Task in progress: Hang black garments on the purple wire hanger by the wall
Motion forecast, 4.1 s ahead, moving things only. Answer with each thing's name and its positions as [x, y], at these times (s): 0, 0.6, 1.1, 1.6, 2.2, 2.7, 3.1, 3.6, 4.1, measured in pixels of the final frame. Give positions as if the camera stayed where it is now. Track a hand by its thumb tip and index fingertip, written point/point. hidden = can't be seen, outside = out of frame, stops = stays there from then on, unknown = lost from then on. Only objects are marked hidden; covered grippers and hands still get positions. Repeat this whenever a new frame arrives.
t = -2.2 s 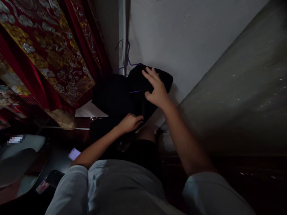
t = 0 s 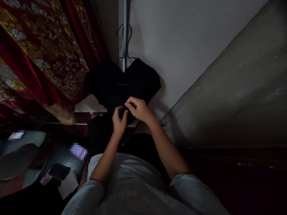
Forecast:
black zip-up garment: [122, 93] [123, 95] [117, 95] [131, 102] [124, 96] [128, 97] [132, 111] [130, 129] [134, 123]
left hand: [127, 111]/[125, 110] [137, 127]/[137, 127] [97, 138]/[100, 135] [127, 142]/[130, 135] [107, 55]/[109, 59] unknown
right hand: [126, 102]/[128, 106] [149, 61]/[149, 69] [147, 65]/[148, 73] [137, 72]/[139, 79] [128, 94]/[129, 97] [131, 115]/[132, 119] [130, 119]/[132, 122] [141, 127]/[133, 119] [141, 107]/[145, 105]

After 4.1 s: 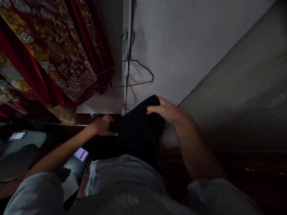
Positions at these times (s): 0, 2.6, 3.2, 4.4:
black zip-up garment: [137, 125] [151, 90] [98, 112] [136, 102]
purple wire hanger: [126, 72] [135, 35] [87, 82] [126, 68]
left hand: [117, 135]/[110, 130] [121, 33]/[129, 42] [78, 83]/[81, 89] [126, 115]/[124, 116]
right hand: [145, 110]/[148, 108] [181, 76]/[181, 61] [134, 82]/[136, 74] [178, 75]/[179, 73]

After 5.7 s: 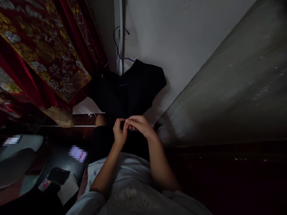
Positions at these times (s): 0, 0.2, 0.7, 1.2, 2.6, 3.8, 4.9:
black zip-up garment: [126, 96] [125, 96] [121, 95] [128, 99] [126, 123] [121, 111] [118, 104]
left hand: [127, 122]/[126, 122] [125, 121]/[125, 125] [135, 121]/[133, 122] [132, 73]/[130, 76] [112, 110]/[116, 113] [104, 116]/[100, 119] [89, 99]/[84, 105]
right hand: [126, 120]/[126, 125] [125, 114]/[126, 118] [134, 53]/[132, 65] [131, 67]/[134, 77] [134, 113]/[137, 115] [132, 79]/[135, 84] [140, 80]/[146, 83]

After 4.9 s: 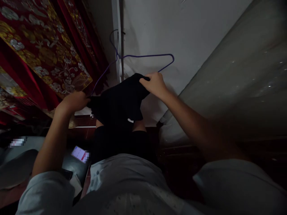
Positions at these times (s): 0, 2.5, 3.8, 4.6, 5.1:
black zip-up garment: [119, 105] [127, 95] [129, 89] [115, 98] [124, 95]
purple wire hanger: [123, 67] [119, 64] [142, 58] [123, 72] [123, 72]
left hand: [90, 101]/[86, 107] [98, 68]/[99, 71] [82, 90]/[93, 93] [104, 121]/[99, 120] [127, 124]/[129, 125]
right hand: [140, 81]/[146, 83] [167, 74]/[149, 84] [152, 75]/[163, 57] [122, 112]/[123, 117] [126, 116]/[130, 126]

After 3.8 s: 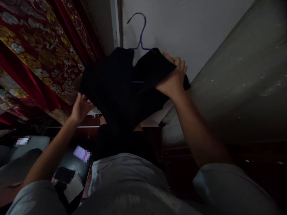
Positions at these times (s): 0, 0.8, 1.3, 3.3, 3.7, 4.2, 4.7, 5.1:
black zip-up garment: [128, 90] [115, 98] [123, 95] [123, 125] [123, 125] [123, 113] [131, 102] [132, 95]
purple wire hanger: [140, 59] [119, 74] [119, 74] [119, 74] [119, 74] [119, 74] [136, 65] [125, 69]
left hand: [81, 91]/[93, 93] [104, 122]/[99, 121] [126, 124]/[128, 126] [103, 108]/[105, 112] [116, 107]/[113, 95] [111, 112]/[108, 114] [107, 86]/[109, 86] [103, 78]/[105, 76]
right hand: [152, 75]/[162, 56] [122, 112]/[123, 117] [126, 116]/[129, 127] [129, 111]/[133, 115] [123, 115]/[126, 118] [130, 85]/[133, 89] [147, 81]/[152, 86] [167, 69]/[168, 65]

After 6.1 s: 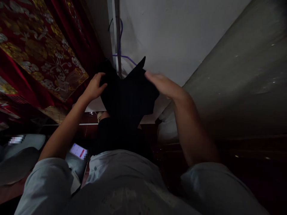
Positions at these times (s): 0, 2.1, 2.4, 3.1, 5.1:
black zip-up garment: [126, 97] [120, 86] [124, 97] [118, 94] [126, 94]
left hand: [107, 86]/[107, 75] [108, 99]/[109, 86] [113, 108]/[112, 107] [122, 119]/[118, 113] [96, 106]/[98, 110]
right hand: [142, 72]/[139, 83] [167, 45]/[160, 53] unknown

